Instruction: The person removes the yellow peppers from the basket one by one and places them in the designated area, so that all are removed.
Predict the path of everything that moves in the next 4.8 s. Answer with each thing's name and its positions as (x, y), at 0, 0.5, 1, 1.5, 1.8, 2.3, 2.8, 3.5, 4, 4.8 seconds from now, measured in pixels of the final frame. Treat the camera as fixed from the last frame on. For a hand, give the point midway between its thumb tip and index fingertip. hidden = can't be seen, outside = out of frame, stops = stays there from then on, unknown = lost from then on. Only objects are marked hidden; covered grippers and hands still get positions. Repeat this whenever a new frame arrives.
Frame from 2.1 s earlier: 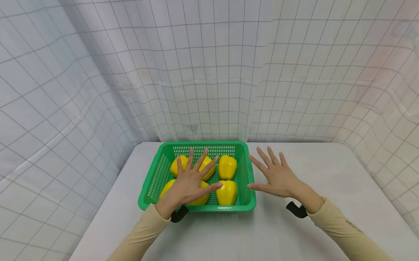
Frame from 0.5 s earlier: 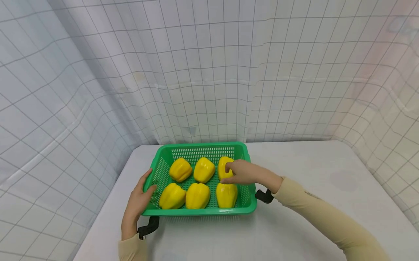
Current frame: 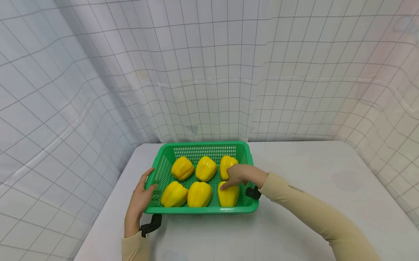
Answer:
yellow bell pepper: (228, 194) (226, 194) (226, 194) (225, 195) (225, 194) (224, 188) (228, 174) (249, 157) (265, 153) (264, 161)
right hand: (219, 184) (216, 188) (213, 187) (215, 189) (215, 188) (215, 181) (221, 169) (245, 149) (261, 146) (261, 155)

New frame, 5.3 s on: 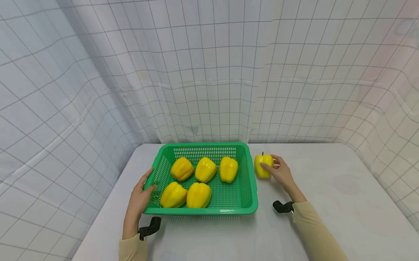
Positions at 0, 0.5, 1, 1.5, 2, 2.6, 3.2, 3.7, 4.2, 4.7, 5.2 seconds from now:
right hand: (260, 159) (261, 160) (261, 160) (260, 161) (262, 159) (266, 149) (245, 149) (227, 153) (219, 157) (217, 163) (217, 163)

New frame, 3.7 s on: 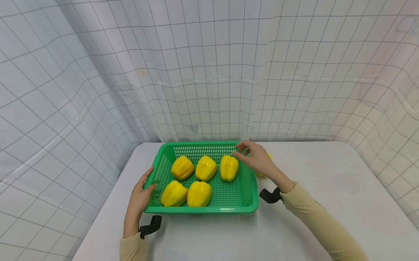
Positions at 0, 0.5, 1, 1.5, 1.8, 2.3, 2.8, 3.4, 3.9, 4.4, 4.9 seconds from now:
right hand: (227, 151) (220, 156) stops

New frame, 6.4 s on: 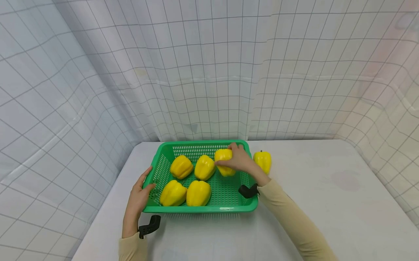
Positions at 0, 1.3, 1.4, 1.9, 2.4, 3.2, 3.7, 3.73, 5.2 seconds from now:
yellow bell pepper: (225, 162) (248, 150) (252, 149) (269, 147) (281, 149) (285, 155) (284, 158) (284, 158) (282, 162)
right hand: (215, 155) (239, 143) (243, 142) (262, 140) (274, 142) (280, 150) (279, 153) (279, 153) (279, 157)

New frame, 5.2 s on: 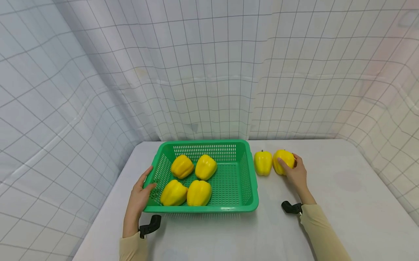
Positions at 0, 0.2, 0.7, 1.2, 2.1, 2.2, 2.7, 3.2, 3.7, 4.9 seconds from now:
right hand: (280, 156) (280, 157) (281, 157) (282, 156) (272, 147) (267, 146) (237, 152) (210, 165) (199, 180) (190, 188)

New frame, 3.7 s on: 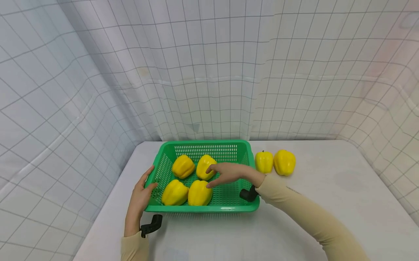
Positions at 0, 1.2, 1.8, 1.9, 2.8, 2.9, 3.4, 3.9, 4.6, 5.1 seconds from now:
yellow bell pepper: (200, 193) (199, 193) (199, 193) (199, 193) (202, 190) (203, 189) (204, 180) (209, 171) (219, 159) (233, 153)
right hand: (200, 180) (191, 188) (191, 187) (191, 187) (192, 183) (193, 182) (196, 172) (201, 163) (213, 149) (227, 144)

